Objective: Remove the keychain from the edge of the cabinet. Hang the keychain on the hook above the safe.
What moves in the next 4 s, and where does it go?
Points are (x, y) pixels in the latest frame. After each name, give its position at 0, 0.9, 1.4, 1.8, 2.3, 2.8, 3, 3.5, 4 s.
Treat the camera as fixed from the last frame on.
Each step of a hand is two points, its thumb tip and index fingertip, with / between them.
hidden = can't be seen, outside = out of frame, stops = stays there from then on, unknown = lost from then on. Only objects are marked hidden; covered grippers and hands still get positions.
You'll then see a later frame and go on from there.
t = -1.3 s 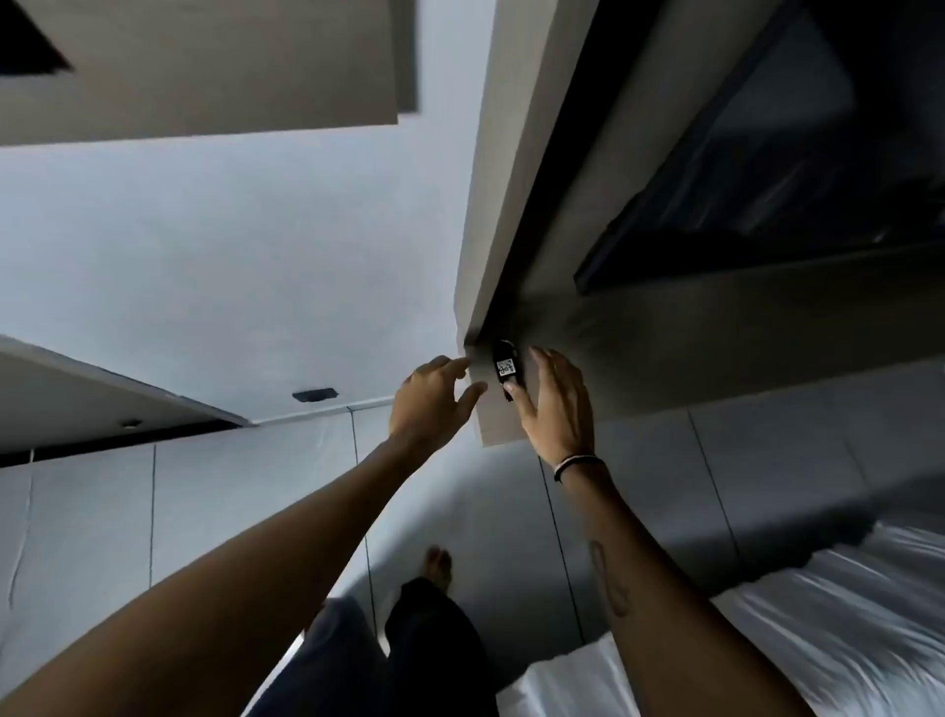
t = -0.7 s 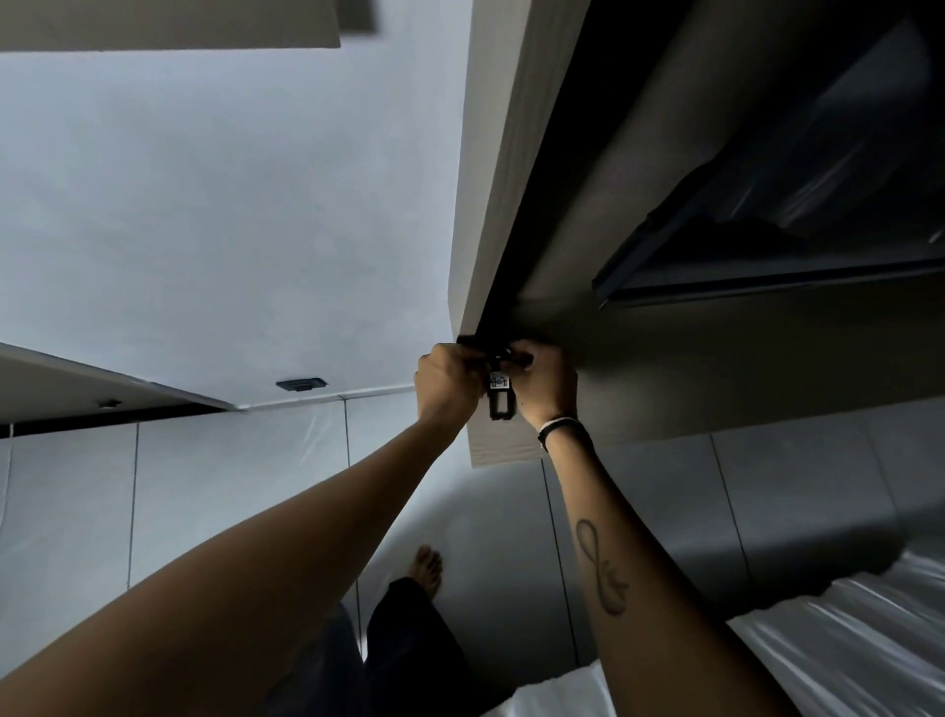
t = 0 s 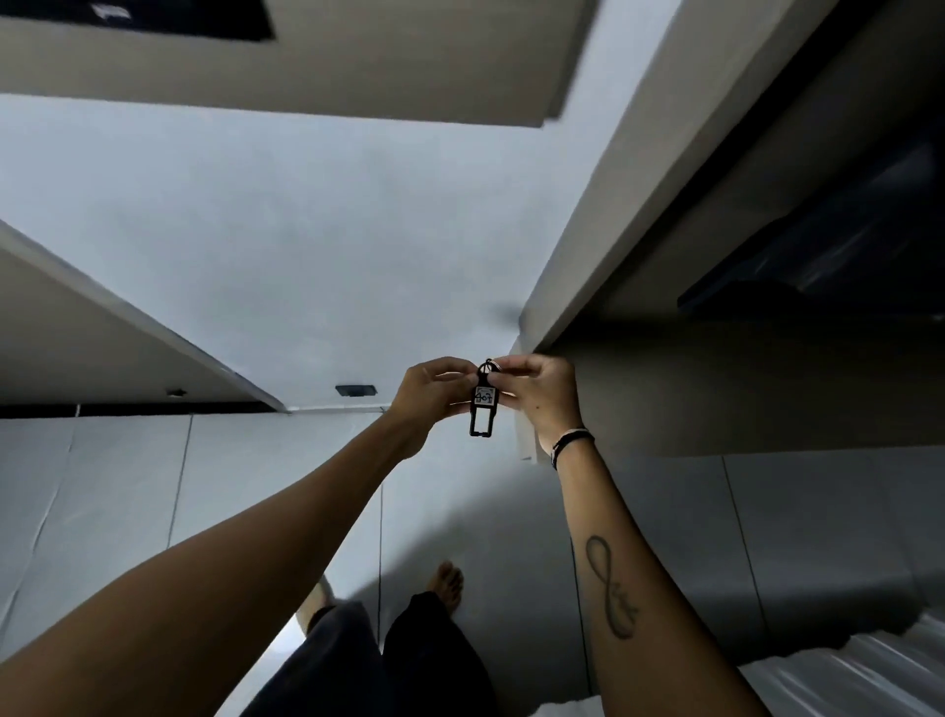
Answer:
black keychain with QR code tag: (484, 398) outside hidden hidden hidden outside outside outside outside
left hand: (475, 383)/(479, 382) outside unknown
right hand: (491, 383)/(495, 371) outside unknown

